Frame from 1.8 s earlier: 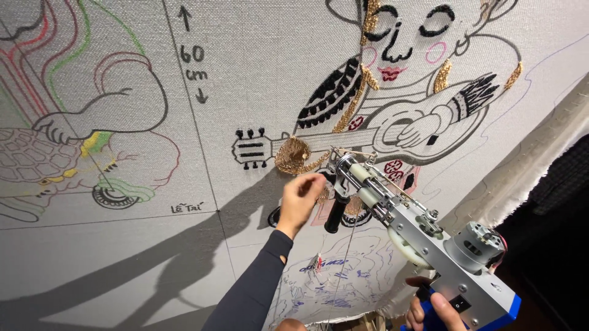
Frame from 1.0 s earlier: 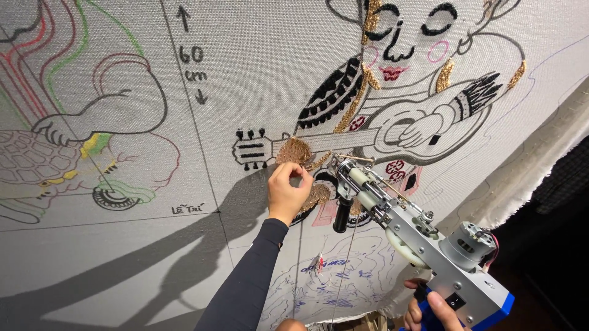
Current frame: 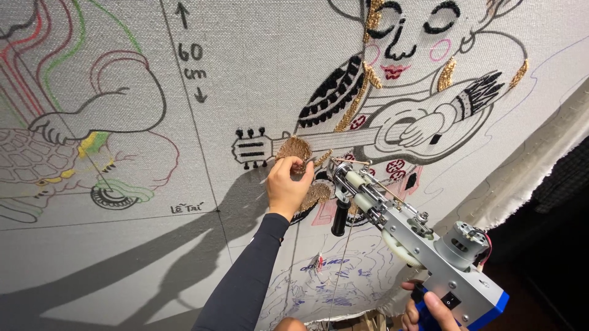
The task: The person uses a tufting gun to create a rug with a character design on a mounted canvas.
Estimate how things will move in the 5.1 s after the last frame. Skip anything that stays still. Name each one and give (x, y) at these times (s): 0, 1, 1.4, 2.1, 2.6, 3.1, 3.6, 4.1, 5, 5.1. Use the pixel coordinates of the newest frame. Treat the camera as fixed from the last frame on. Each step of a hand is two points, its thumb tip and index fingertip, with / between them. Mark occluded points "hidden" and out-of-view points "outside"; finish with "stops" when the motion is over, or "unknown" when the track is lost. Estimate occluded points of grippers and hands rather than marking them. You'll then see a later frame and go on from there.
left hand: (308, 166)/(301, 166) (314, 198)/(299, 198) (316, 200)/(305, 205) (297, 198)/(298, 195) (311, 167)/(302, 165) (305, 168)/(303, 168) (312, 180)/(304, 181) (307, 167)/(305, 169) (306, 177)/(302, 178) (306, 182)/(302, 181)
right hand: (429, 297)/(408, 284) (430, 298)/(409, 286) (431, 301)/(412, 290) (434, 301)/(413, 290) (434, 299)/(413, 288) (432, 297)/(411, 288) (432, 300)/(411, 290) (438, 307)/(415, 295) stops

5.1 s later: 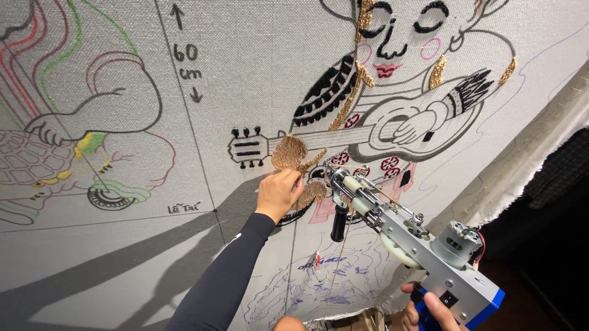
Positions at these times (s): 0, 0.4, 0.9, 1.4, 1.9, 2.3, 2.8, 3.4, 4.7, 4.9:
silver and blue tufting gun: (413, 247) (413, 243) (405, 245) (396, 237) (389, 234) (388, 233) (380, 229) (350, 228) (358, 223) (374, 227)
left hand: (300, 180)/(296, 179) (306, 213)/(300, 202) (323, 230)/(319, 205) (339, 218)/(339, 215) (336, 220)/(334, 222) (337, 219)/(332, 222) (334, 213)/(329, 217) (317, 201)/(317, 201) (321, 194)/(316, 197) (326, 202)/(323, 203)
right hand: (429, 297)/(408, 288) (428, 294)/(409, 286) (425, 296)/(404, 288) (413, 285)/(395, 280) (406, 279)/(387, 275) (401, 274)/(385, 274) (389, 269)/(377, 268) (340, 263)/(347, 259) (351, 261)/(354, 254) (374, 270)/(377, 259)

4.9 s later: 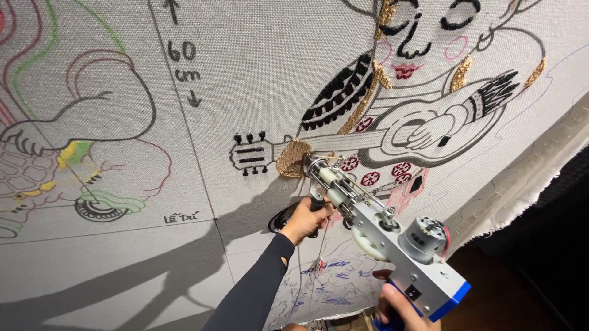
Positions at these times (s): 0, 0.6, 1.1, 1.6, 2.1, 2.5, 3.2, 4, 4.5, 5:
silver and blue tufting gun: (385, 239) (415, 255) (398, 253) (390, 249) (360, 239) (363, 235) (366, 230) (422, 248) (420, 248) (418, 249)
left hand: (333, 209)/(328, 209) (353, 220)/(351, 220) (344, 227)/(340, 225) (341, 224)/(337, 220) (323, 204)/(318, 211) (326, 197)/(324, 203) (326, 194)/(322, 200) (355, 215)/(357, 210) (311, 177)/(301, 172) (311, 190)/(307, 188)
right hand: (386, 288)/(388, 275) (421, 312)/(406, 293) (404, 306)/(395, 294) (395, 299)/(388, 291) (354, 280)/(362, 269) (356, 274)/(363, 271) (361, 273)/(362, 267) (434, 310)/(413, 289) (429, 305)/(410, 288) (428, 304)/(408, 289)

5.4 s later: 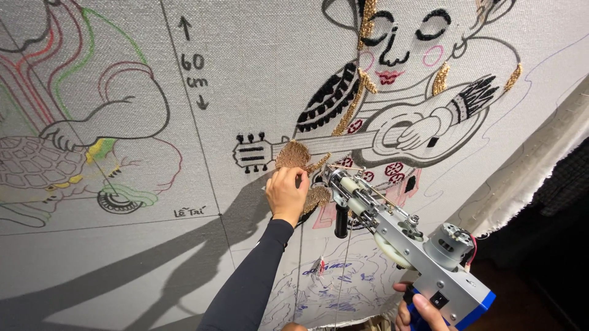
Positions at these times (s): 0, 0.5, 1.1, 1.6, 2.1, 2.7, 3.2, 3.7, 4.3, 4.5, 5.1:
silver and blue tufting gun: (409, 248) (408, 251) (391, 245) (389, 244) (379, 240) (355, 236) (360, 231) (369, 233) (408, 249) (401, 246) (390, 244)
left hand: (307, 175)/(301, 176) (318, 203)/(310, 203) (344, 223)/(338, 221) (343, 224)/(337, 223) (341, 219)/(333, 218) (325, 209)/(320, 210) (329, 197)/(325, 202) (331, 204)/(324, 206) (352, 217)/(348, 217) (350, 221)/(345, 218) (345, 222)/(339, 218)
right hand: (415, 298)/(401, 287) (418, 303)/(402, 291) (404, 294)/(391, 286) (400, 290)/(386, 285) (387, 283)/(378, 279) (353, 273)/(362, 263) (353, 267)/(364, 259) (366, 274)/(367, 264) (418, 300)/(400, 285) (413, 299)/(396, 283) (401, 291)/(387, 282)

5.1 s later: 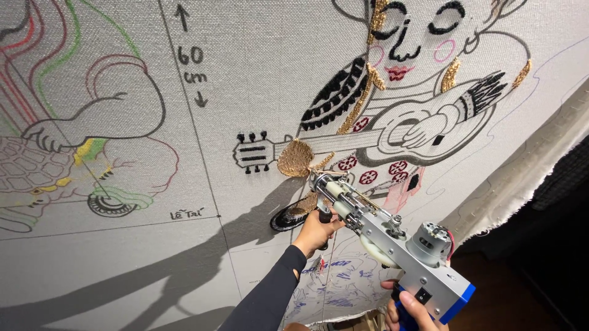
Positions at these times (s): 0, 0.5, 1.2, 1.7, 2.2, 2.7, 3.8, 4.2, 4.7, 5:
silver and blue tufting gun: (391, 246) (372, 240) (362, 232) (367, 232) (409, 248) (425, 251) (414, 251) (411, 252) (397, 246) (396, 245)
left hand: (344, 224)/(337, 219) (336, 215)/(328, 214) (327, 201)/(323, 199) (331, 202)/(323, 202) (349, 219)/(346, 217) (319, 181)/(307, 177) (308, 171)/(305, 174) (311, 194)/(306, 196) (348, 226)/(343, 223) (347, 225)/(342, 221)
right hand: (404, 296)/(389, 286) (377, 284)/(372, 276) (359, 271)/(363, 265) (366, 274)/(367, 265) (424, 301)/(403, 284) (437, 301)/(414, 285) (430, 304)/(408, 289) (427, 305)/(404, 288) (414, 299)/(395, 285) (411, 296)/(393, 285)

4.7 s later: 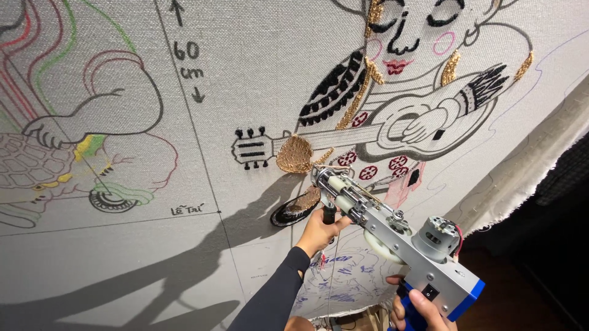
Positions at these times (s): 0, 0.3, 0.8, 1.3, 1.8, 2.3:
silver and blue tufting gun: (398, 241) (396, 239) (388, 234) (359, 235) (351, 234) (355, 229)
left hand: (349, 221)/(343, 218) (347, 220)/(343, 216) (344, 213)/(338, 211) (329, 205)/(327, 210) (324, 202)/(323, 205) (323, 198)/(320, 201)
right hand: (414, 294)/(395, 280) (411, 290)/(393, 280) (399, 281)/(384, 271) (359, 280)/(383, 251) (349, 278)/(369, 252) (353, 273)/(378, 248)

